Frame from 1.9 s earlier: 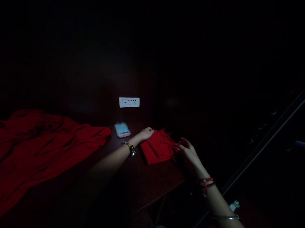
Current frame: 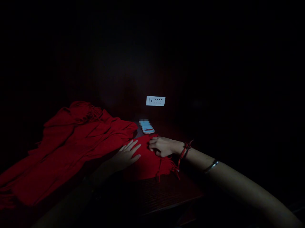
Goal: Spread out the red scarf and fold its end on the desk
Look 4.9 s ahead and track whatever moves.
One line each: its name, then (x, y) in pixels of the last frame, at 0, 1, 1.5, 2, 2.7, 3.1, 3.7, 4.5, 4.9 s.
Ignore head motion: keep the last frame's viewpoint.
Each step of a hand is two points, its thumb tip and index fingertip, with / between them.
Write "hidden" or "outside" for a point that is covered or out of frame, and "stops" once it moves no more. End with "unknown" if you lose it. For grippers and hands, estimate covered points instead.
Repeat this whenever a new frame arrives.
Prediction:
left hand: (140, 155)/(140, 145) (138, 156)/(140, 145) (139, 159)/(145, 151) (137, 159)/(144, 152) (155, 156)/(154, 145) (154, 155)/(147, 139) (154, 156)/(147, 142) stops
right hand: (157, 151)/(154, 152) (168, 155)/(165, 156) (166, 161)/(163, 163) (170, 159)/(165, 158) (172, 161)/(168, 164) (165, 147)/(159, 145) (166, 141)/(163, 142) (162, 141)/(157, 139) (169, 144)/(168, 146)

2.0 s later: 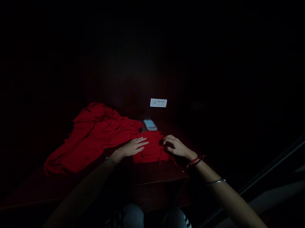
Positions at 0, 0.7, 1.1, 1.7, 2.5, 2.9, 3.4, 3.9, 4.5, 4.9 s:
left hand: (144, 148)/(149, 143) (157, 147)/(156, 139) (156, 146)/(151, 134) stops
right hand: (169, 148)/(165, 147) (171, 151)/(167, 153) (165, 139)/(160, 138) (167, 136)/(164, 137) (163, 136)/(159, 135) (169, 139)/(168, 141) (156, 137)/(153, 137) (163, 134)/(159, 132) (172, 136)/(170, 138) (154, 134)/(150, 134)

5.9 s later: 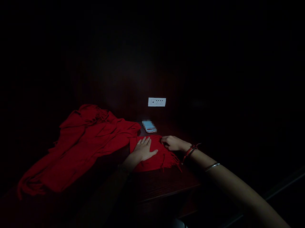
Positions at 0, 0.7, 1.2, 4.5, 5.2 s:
folded red fringed scarf: (151, 154) (152, 153) (151, 153) (151, 152) (143, 151)
right hand: (166, 146)/(164, 147) (181, 152)/(180, 155) (177, 153)/(175, 155) (161, 140)/(161, 139) (160, 142)/(161, 142)

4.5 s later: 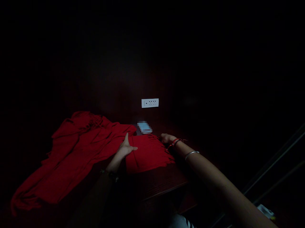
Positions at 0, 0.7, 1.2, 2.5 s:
folded red fringed scarf: (147, 153) (140, 153) (137, 154) (134, 162)
left hand: (137, 148)/(126, 134) (129, 146)/(123, 134) (126, 146)/(120, 133) unknown
right hand: (157, 140)/(157, 139) (156, 142)/(157, 142) (162, 142)/(160, 141) (166, 139)/(164, 136)

